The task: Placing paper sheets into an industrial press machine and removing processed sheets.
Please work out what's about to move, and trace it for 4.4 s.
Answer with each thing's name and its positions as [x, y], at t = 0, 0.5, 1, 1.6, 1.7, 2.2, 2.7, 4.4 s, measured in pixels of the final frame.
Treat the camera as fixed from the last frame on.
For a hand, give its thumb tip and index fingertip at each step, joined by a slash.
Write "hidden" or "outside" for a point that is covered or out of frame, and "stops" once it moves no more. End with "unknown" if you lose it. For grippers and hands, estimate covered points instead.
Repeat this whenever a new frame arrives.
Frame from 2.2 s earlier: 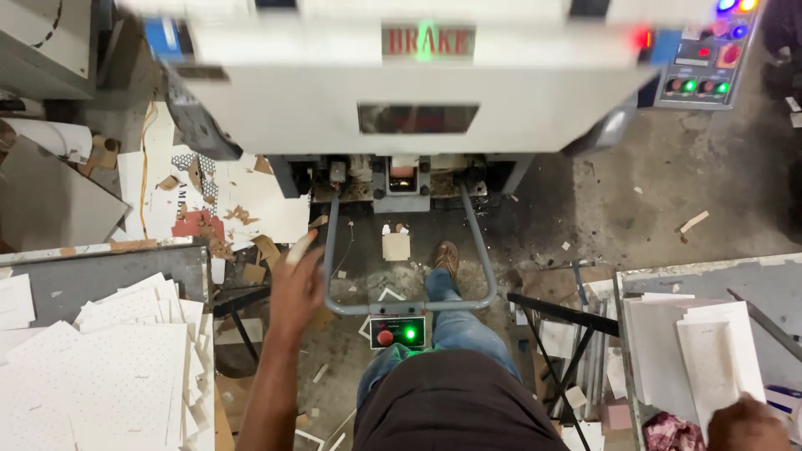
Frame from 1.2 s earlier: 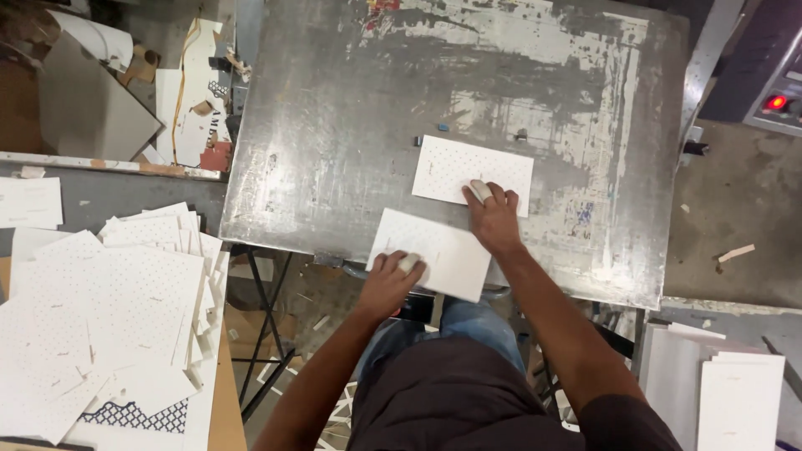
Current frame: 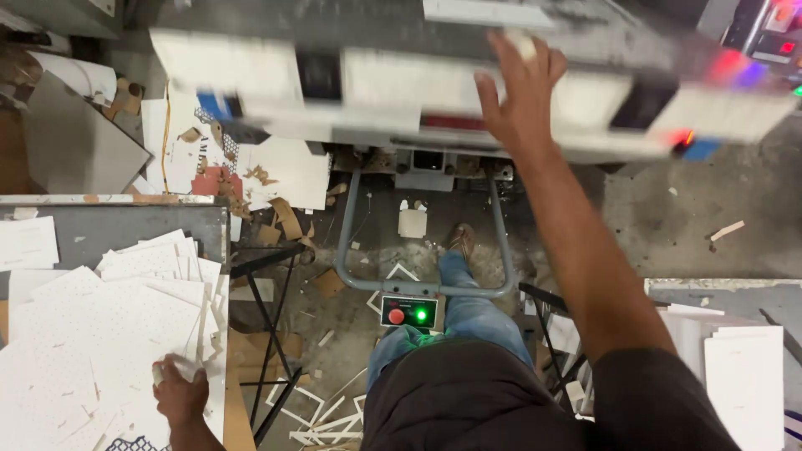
white paper sheet: [489, 13] hidden hidden [489, 62] [475, 124] [445, 235] [351, 271] hidden
white paper sheet: [744, 388] [744, 388] [755, 384] [775, 219] [702, 181] [473, 182] [460, 173] hidden
white paper sheet: hidden hidden hidden [754, 382] [754, 382] [754, 382] [754, 382] [797, 374]
left hand: [203, 371]/[167, 356] [257, 326]/[252, 307] [309, 304]/[310, 284] [447, 176]/[465, 157] [470, 186]/[469, 147] [436, 283]/[436, 245] [319, 303]/[331, 274] [307, 278]/[301, 262]
right hand: [477, 75]/[492, 39] [665, 343]/[747, 339] [744, 411]/[752, 415] [771, 279]/[768, 263] [700, 222]/[695, 214] [480, 209]/[468, 193] [469, 202]/[458, 182] [697, 386]/[784, 396]

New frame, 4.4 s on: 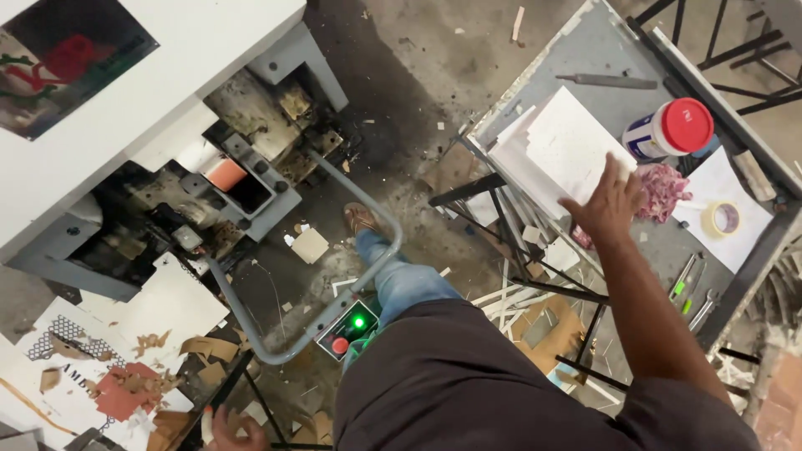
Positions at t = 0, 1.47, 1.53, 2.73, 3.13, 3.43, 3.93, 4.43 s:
white paper sheet: hidden [282, 326] [283, 337] outside hidden hidden hidden outside
white paper sheet: [579, 148] [214, 243] [208, 247] outside hidden hidden hidden [123, 198]
white paper sheet: hidden [583, 157] [583, 157] [583, 157] [583, 157] [583, 157] [560, 159] [422, 63]
left hand: [238, 413]/[219, 407] [318, 355]/[299, 324] [315, 366]/[297, 334] outside [226, 442]/[195, 439] [231, 399]/[211, 387] [208, 389]/[191, 376] [235, 212]/[212, 180]
right hand: [558, 200]/[604, 155] [294, 233]/[273, 231] [289, 233]/[267, 231] [138, 172]/[96, 135] [438, 185]/[436, 170] [563, 197]/[610, 156] [609, 161]/[609, 167] [467, 110]/[454, 101]

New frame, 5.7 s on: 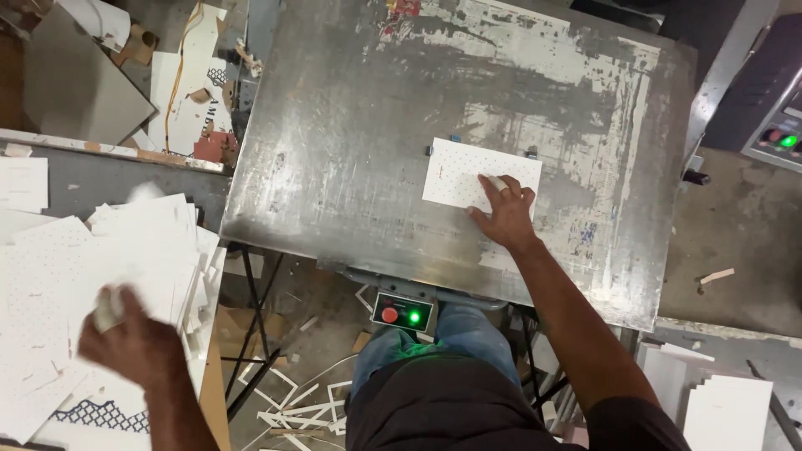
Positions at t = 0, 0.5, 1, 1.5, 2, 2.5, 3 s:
white paper sheet: [144, 263] [146, 308] hidden hidden hidden [129, 319] [129, 319]
white paper sheet: [481, 179] [519, 65] hidden hidden hidden [480, 193] [417, 277]
white paper sheet: [729, 416] [729, 416] [729, 416] [754, 429] outside [566, 194] [475, 186]
left hand: [134, 311]/[137, 295] [199, 336]/[166, 320] [270, 295]/[263, 275] [359, 263]/[366, 242] [469, 202]/[487, 190] [483, 250]/[475, 204] [393, 300]/[409, 278]
right hand: [471, 212]/[482, 179] [507, 92]/[533, 51] [611, 306]/[621, 302] [683, 442]/[705, 440] [789, 426]/[793, 415] [577, 226]/[570, 209] [477, 218]/[469, 201]

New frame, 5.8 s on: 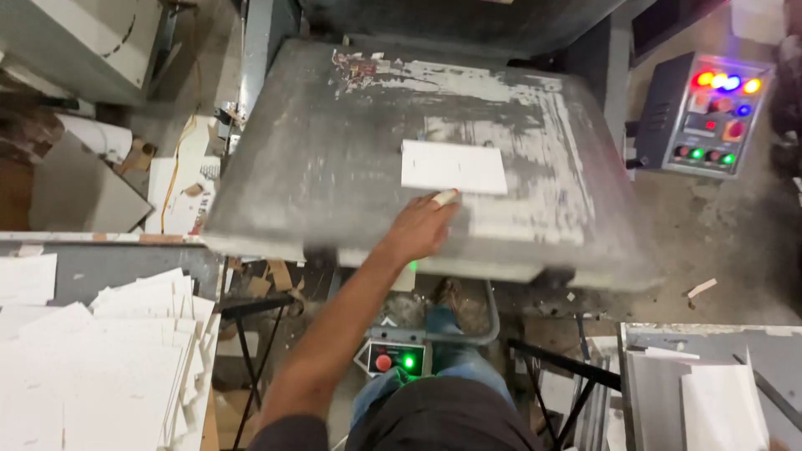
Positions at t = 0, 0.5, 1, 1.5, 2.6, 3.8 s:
white paper sheet: [454, 168] [421, 274] [316, 311] [110, 382] hidden [106, 387]
white paper sheet: hidden [457, 231] [434, 219] [438, 204] hidden [433, 223]
white paper sheet: hidden [701, 400] [701, 400] [701, 400] [744, 412] [549, 221]
left hand: [444, 235]/[454, 209] [429, 332]/[419, 287] [293, 342]/[307, 311] [150, 420]/[121, 408] [309, 332]/[311, 313] [439, 275]/[427, 235]

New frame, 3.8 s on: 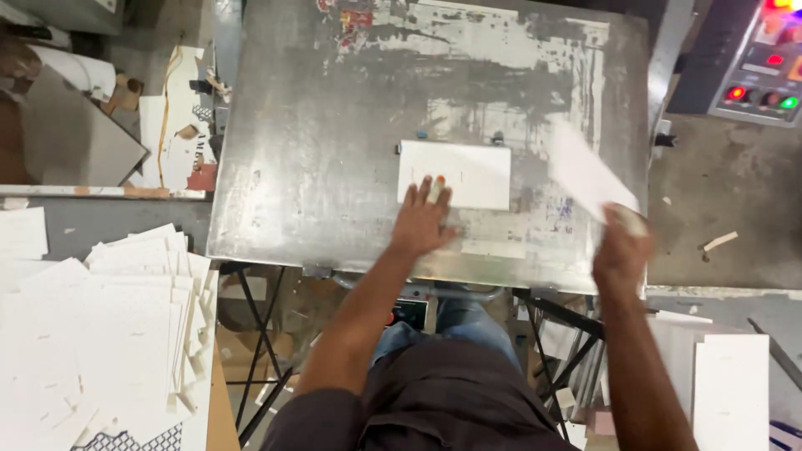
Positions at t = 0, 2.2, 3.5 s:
white paper sheet: [454, 175] hidden [116, 338]
white paper sheet: [591, 178] hidden [459, 156]
white paper sheet: [732, 391] [732, 391] [719, 236]
left hand: [457, 230]/[445, 187] [287, 290]/[284, 269] [454, 213]/[456, 173]
right hand: [613, 213]/[606, 212] [675, 347]/[721, 343] [726, 296]/[727, 287]

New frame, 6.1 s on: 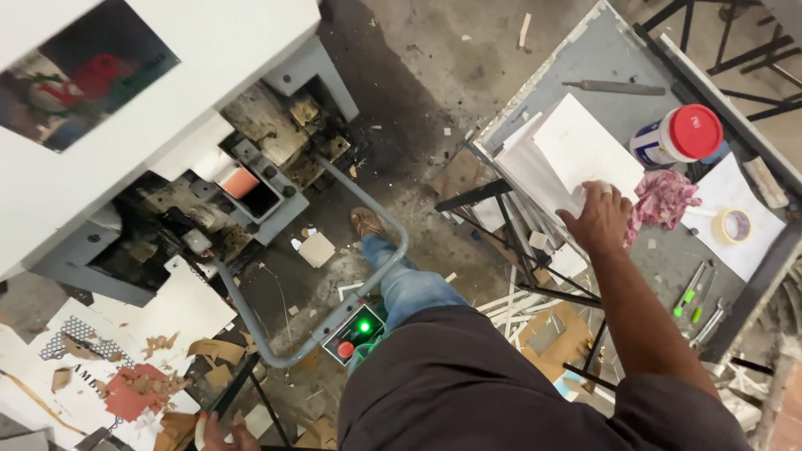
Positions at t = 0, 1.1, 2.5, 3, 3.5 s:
white paper sheet: [586, 153] [256, 216] [99, 182] hidden hidden
left hand: [238, 420]/[213, 411] [319, 296]/[273, 272] unknown
right hand: [564, 211]/[584, 186] [304, 216]/[281, 217] [142, 204]/[116, 166] [412, 194]/[409, 179] [548, 208]/[576, 172]

